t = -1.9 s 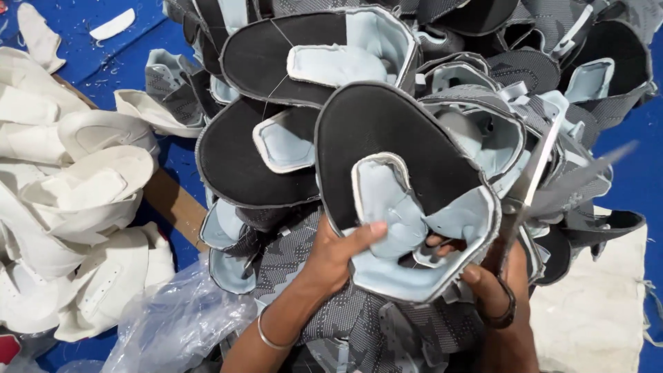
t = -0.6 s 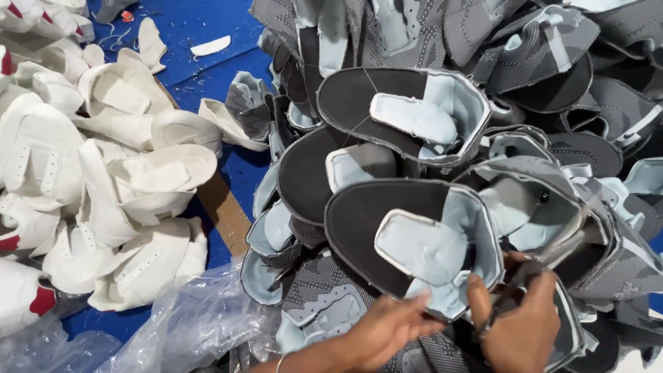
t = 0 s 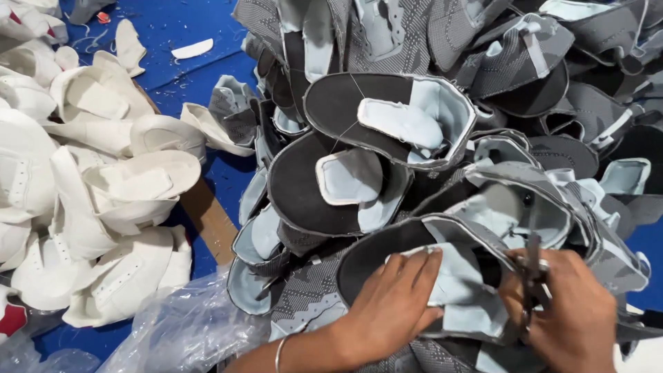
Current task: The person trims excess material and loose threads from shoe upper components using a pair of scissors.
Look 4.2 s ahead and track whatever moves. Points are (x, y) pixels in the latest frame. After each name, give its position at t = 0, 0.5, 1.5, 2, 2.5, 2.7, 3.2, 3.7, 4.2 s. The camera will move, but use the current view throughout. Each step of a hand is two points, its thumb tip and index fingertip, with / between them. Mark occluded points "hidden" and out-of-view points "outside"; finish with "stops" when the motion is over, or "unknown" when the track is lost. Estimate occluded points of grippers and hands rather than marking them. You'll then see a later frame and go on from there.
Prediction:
large metal scissors: (532, 271) (537, 273) (433, 347) (438, 369) (453, 351) (447, 349) (448, 340) (451, 350) (467, 347)
grey knit shoe upper with pale blue lining: (430, 278) (417, 268) (424, 265) (421, 266) (428, 262) (426, 261) (426, 259) (422, 263) (431, 262)
left hand: (441, 312)/(438, 248) (439, 292)/(441, 254) (408, 263)/(405, 264) (370, 234)/(371, 242) (432, 267)/(436, 259) (431, 262)/(430, 256) (426, 265)/(422, 263) (407, 279)/(409, 273) (414, 266)/(407, 266)
right hand: (509, 283)/(526, 253) (486, 271)/(510, 258) outside outside outside outside outside/(433, 363) outside outside/(446, 372)

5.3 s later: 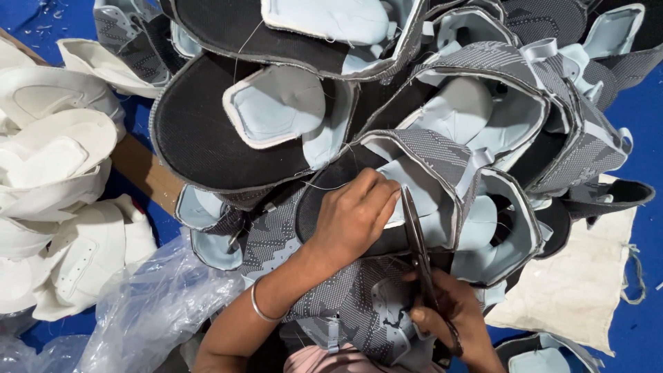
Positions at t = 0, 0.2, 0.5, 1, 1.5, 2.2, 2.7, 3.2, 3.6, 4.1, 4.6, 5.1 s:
large metal scissors: (423, 269) (427, 264) (421, 269) (423, 267) (418, 269) (434, 262) (438, 265) (446, 280) (503, 259) (494, 201) (492, 194) (523, 246)
grey knit shoe upper with pale blue lining: (387, 194) (389, 192) (390, 192) (390, 192) (389, 194) (383, 194) (387, 200) (387, 207) (385, 177) (398, 179) (399, 176) (427, 231)
left hand: (397, 194)/(394, 187) (398, 198)/(392, 193) (398, 197)/(395, 186) (393, 201)/(384, 195) (386, 203)/(378, 195) (375, 259)/(371, 213) (327, 239)/(307, 219) (357, 201)/(329, 158) (376, 277)/(393, 253) (302, 230)/(295, 227) (346, 286)/(345, 276) (350, 257)/(361, 207)
right hand: (413, 308)/(409, 278) (431, 309)/(409, 278) (412, 312)/(405, 275) (428, 308)/(406, 282) (438, 310)/(404, 288) (426, 296)/(418, 278) (428, 293)/(420, 276) (429, 330)/(430, 298) (442, 309)/(454, 249) (441, 225)/(453, 226) (440, 220)/(452, 218) (459, 257)/(461, 221)

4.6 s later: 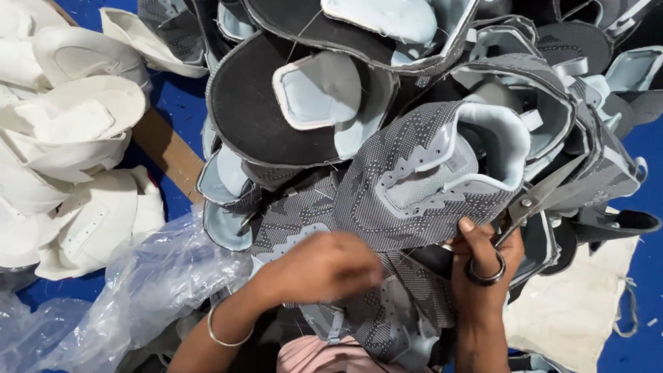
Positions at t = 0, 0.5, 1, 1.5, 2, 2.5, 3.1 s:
large metal scissors: (525, 204) (549, 258) (525, 205) (527, 208) (516, 215) (510, 214) (503, 235)
grey knit shoe upper with pale blue lining: (430, 178) (455, 233) (403, 172) (411, 190) (406, 262) hidden hidden
grey knit shoe upper with pale blue lining: (513, 91) (513, 91) (513, 91) (513, 91) (513, 91) (513, 91) (488, 155)
left hand: (371, 274)/(372, 265) (389, 243)/(401, 198) (403, 251)/(420, 239) (406, 267)/(424, 256) (354, 280)/(381, 229) (46, 12)/outside (442, 156)/(427, 136)
right hand: (470, 224)/(481, 223) (484, 262)/(487, 229) (517, 243)/(479, 203) (513, 248)/(489, 206) (472, 236)/(466, 202) (464, 238)/(472, 209) (452, 259)/(463, 223)

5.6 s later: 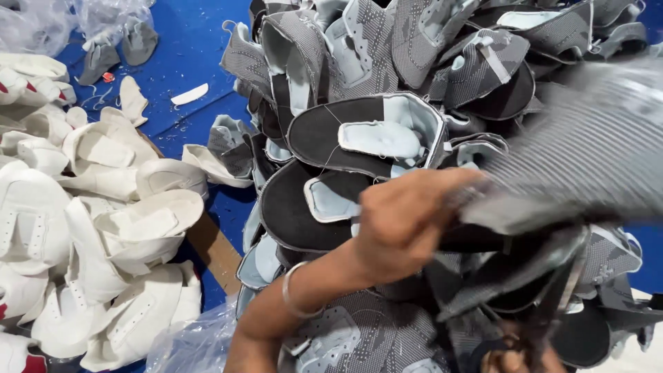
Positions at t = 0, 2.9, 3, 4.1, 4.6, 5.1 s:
large metal scissors: (544, 321) hidden (402, 360) (483, 301) (444, 322) (465, 332)
grey knit shoe upper with pale blue lining: (559, 161) (341, 260) (340, 264) (411, 263) (405, 277) (411, 270)
left hand: (454, 196)/(471, 179) (316, 284)/(342, 264) (315, 305)/(342, 282) (378, 240)/(378, 220) (395, 236)/(388, 234) (382, 223)/(387, 208)

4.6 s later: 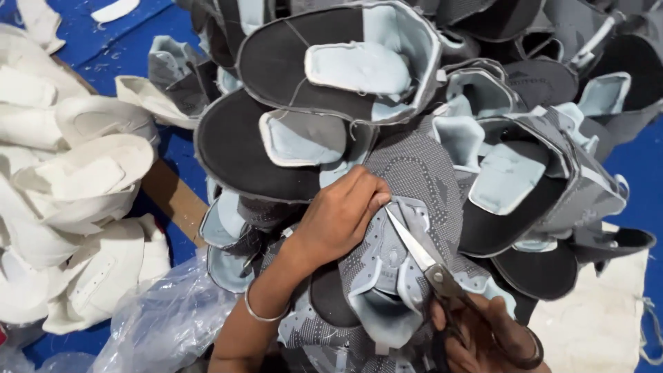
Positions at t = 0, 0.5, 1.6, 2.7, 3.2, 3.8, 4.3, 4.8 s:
large metal scissors: (439, 278) (459, 282) (457, 265) (491, 265) (447, 296) (439, 298) (439, 298) (442, 303)
grey knit shoe upper with pale blue lining: (399, 238) (408, 233) (405, 235) (383, 223) (379, 227) (383, 230) (382, 234) (382, 236)
left hand: (388, 194)/(378, 191) (371, 180)/(377, 161) (408, 203)/(403, 199) (402, 277)/(415, 243) (394, 249)/(399, 230) (396, 250)/(386, 242) (386, 264)/(379, 255) (383, 266)/(380, 260)
right hand: (504, 302)/(443, 313) (503, 323)/(450, 322) (514, 292)/(463, 311) (470, 299)/(460, 281) (454, 351)/(434, 322) (452, 340)/(437, 323) (463, 340)/(443, 317) (484, 350)/(450, 307)

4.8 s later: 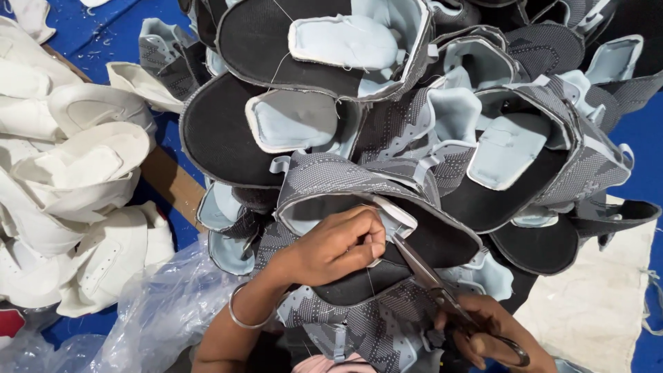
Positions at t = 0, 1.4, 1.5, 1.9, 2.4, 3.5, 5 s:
large metal scissors: (437, 289) (448, 274) (447, 272) (444, 273) (427, 284) (397, 273) (408, 268)
left hand: (376, 252)/(373, 246) (394, 230)/(387, 223) (399, 236)/(391, 220) (400, 232)/(393, 227) (361, 214)/(354, 200) (327, 222)/(331, 217) (345, 212)/(342, 200)
right hand: (478, 335)/(445, 294) (478, 321)/(448, 305) (476, 320)/(449, 303) (450, 320)/(445, 300) (448, 322)/(430, 299) (431, 309)/(399, 301) (420, 289)/(402, 287)

